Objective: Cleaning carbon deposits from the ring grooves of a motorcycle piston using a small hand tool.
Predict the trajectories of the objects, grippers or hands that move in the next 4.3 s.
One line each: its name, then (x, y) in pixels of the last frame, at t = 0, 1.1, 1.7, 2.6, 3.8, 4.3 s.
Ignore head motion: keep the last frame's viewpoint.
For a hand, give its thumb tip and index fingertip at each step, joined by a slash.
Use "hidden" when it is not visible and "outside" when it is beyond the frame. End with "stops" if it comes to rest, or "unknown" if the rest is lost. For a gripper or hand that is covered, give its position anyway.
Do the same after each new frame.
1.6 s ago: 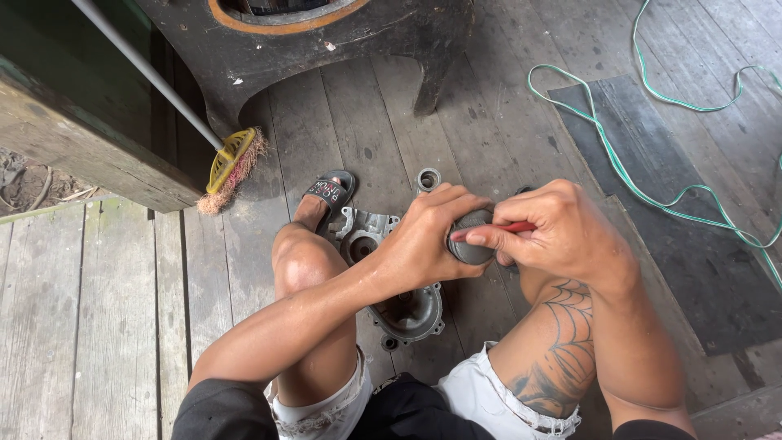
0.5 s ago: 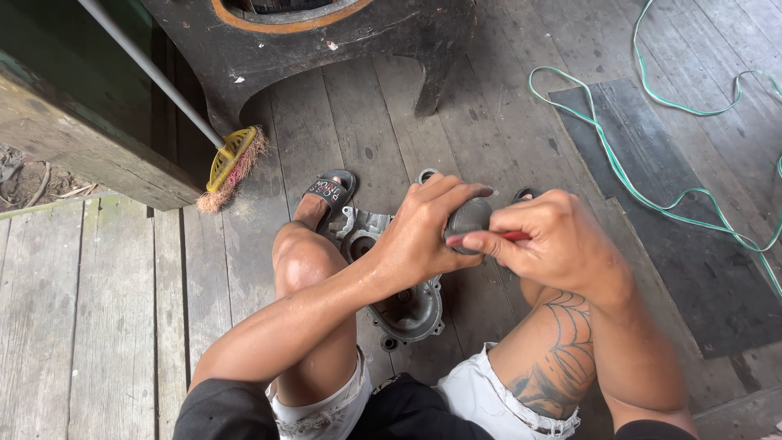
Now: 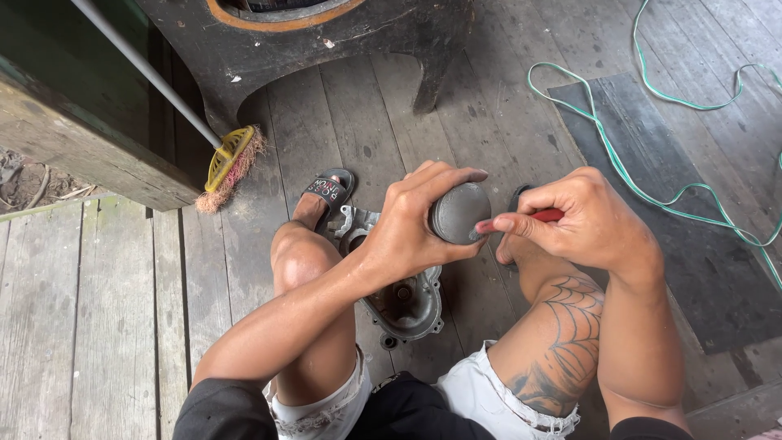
small red-handled brush: (525, 219) (520, 223) (492, 225) (512, 205) (516, 220) (521, 207)
left hand: (475, 244)/(483, 177) (473, 244)/(477, 178) (480, 242)/(477, 182) (488, 238)/(481, 181) (487, 232)/(483, 172) (494, 245)/(490, 183)
right hand: (502, 226)/(532, 239) (493, 230)/(534, 249) (461, 226)/(507, 253) (481, 188)/(525, 234) (482, 224)/(523, 254) (490, 197)/(535, 234)

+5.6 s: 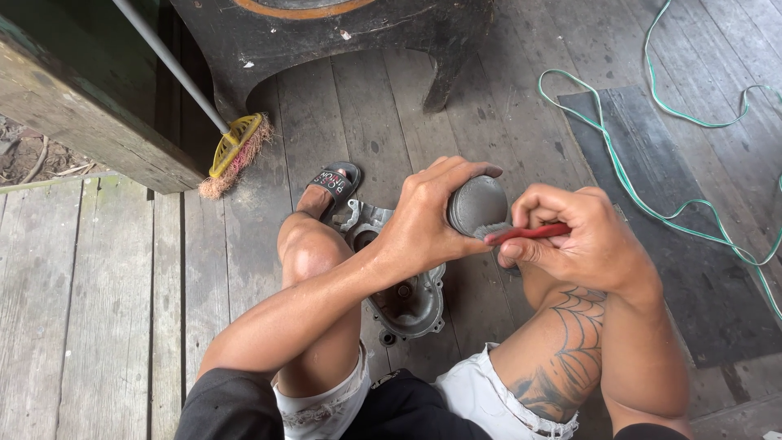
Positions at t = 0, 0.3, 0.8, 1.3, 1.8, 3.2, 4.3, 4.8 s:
grey metal piston: (478, 207) (477, 208) (476, 209) (476, 208) (479, 214) (479, 224) stops
small red-handled brush: (528, 232) (524, 228) (515, 228) (532, 223) (556, 198) (533, 207) (546, 196) (534, 211)
left hand: (490, 245)/(496, 173) (499, 245)/(497, 177) (496, 243)/(495, 175) (494, 242)/(497, 176) (500, 239)/(499, 181) stops
right hand: (499, 260)/(518, 234) (500, 246)/(508, 223) (493, 239)/(502, 217) (509, 237)/(512, 218) (524, 203)/(538, 195) (498, 237)/(531, 220) (506, 223)/(544, 205) (493, 244)/(531, 223)

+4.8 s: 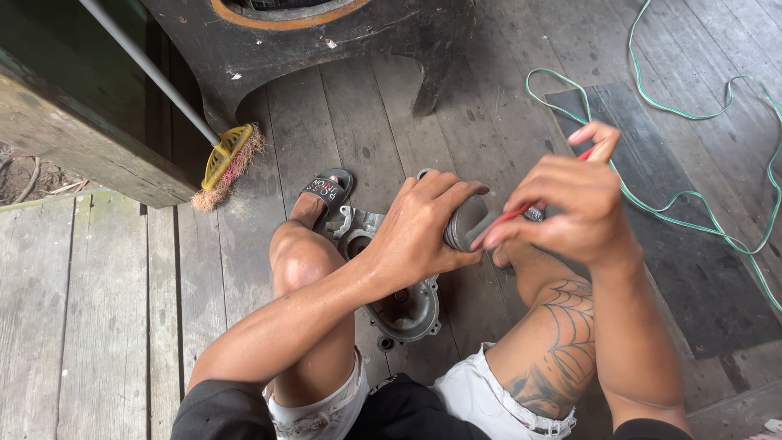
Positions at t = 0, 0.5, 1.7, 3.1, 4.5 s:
small red-handled brush: (517, 211) (504, 227) (510, 220) (503, 227) (528, 197)
right hand: (479, 246)/(514, 223) (468, 257)/(504, 241) (476, 253)/(507, 237) (472, 260)/(505, 240) (493, 227)/(526, 208)

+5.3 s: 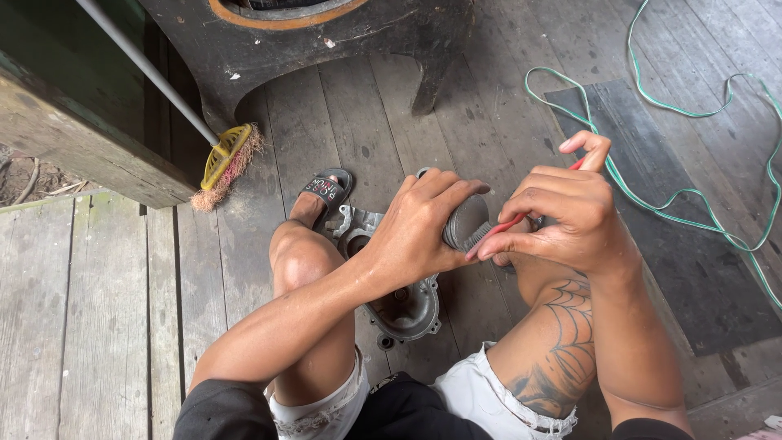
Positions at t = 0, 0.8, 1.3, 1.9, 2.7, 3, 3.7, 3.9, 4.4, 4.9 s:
grey metal piston: (466, 224) (467, 228) (468, 227) (467, 227) (469, 222) (468, 220) (412, 254) (400, 228) (375, 209) (368, 212)
small red-handled brush: (508, 224) (514, 211) (502, 231) (518, 208) (523, 206) (527, 203) (491, 221) (464, 233) (420, 176) (413, 177)
left hand: (476, 257)/(485, 189) (485, 255)/(486, 193) (485, 252)/(487, 192) (483, 258)/(486, 193) (489, 249)/(485, 178) (498, 249)/(482, 175) (439, 213)/(443, 206) (423, 187)/(428, 185) (373, 166)/(400, 167) (365, 168)/(393, 170)
right hand: (476, 254)/(508, 237) (482, 241)/(506, 216) (467, 259)/(500, 231) (489, 244)/(517, 218) (494, 232)/(517, 207) (505, 226)/(529, 208) (471, 265)/(489, 221) (445, 273)/(467, 234) (401, 198)/(425, 179) (389, 208)/(421, 184)

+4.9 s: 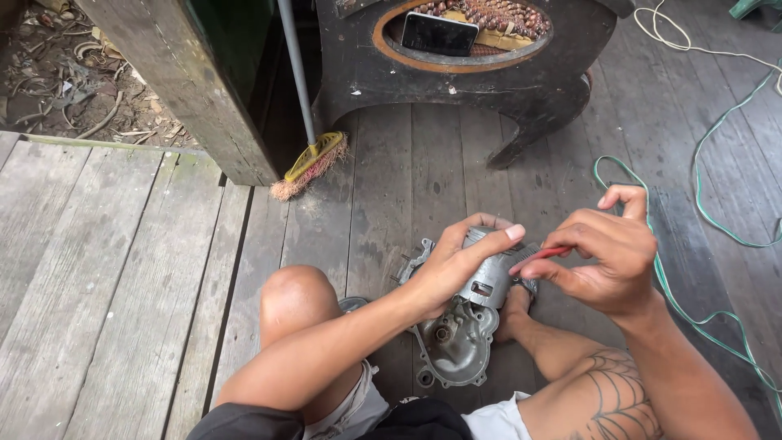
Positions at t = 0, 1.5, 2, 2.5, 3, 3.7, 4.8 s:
small red-handled brush: (546, 254) (544, 267) (537, 273) (555, 255) (553, 257) (547, 263) (552, 245)
right hand: (515, 275)/(550, 262) (515, 286)/(535, 272) (502, 294)/(528, 279) (521, 267)/(544, 262) (520, 268)/(537, 250) (515, 277)/(529, 260) (527, 245)/(542, 241)

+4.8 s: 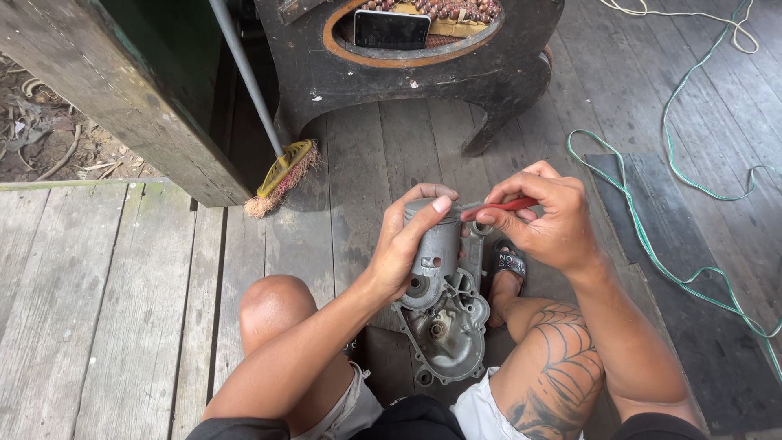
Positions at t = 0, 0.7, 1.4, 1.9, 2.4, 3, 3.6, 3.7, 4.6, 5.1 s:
grey metal piston: (434, 242) (439, 250) (437, 249) (438, 249) (437, 248) (444, 256) (445, 255) (444, 255) (440, 248) (435, 248)
small red-handled brush: (501, 208) (496, 219) (500, 220) (488, 241) (502, 218) (498, 234) (490, 242) (490, 242) (505, 219) (488, 232)
left hand: (446, 202)/(456, 200) (459, 216)/(467, 211) (454, 213)/(465, 210) (452, 213)/(461, 209) (455, 209)/(464, 206) (475, 229)/(476, 217) (476, 229)/(474, 217) (478, 231)/(475, 217) (451, 218)/(468, 207) (447, 219)/(467, 207)
right hand: (477, 212)/(492, 206) (467, 232)/(482, 220) (477, 235)/(493, 219) (462, 262)/(480, 240) (476, 234)/(496, 215) (470, 254)/(487, 234) (469, 258)/(485, 239) (468, 258)/(486, 239) (479, 240)/(496, 222) (476, 242)/(481, 244)

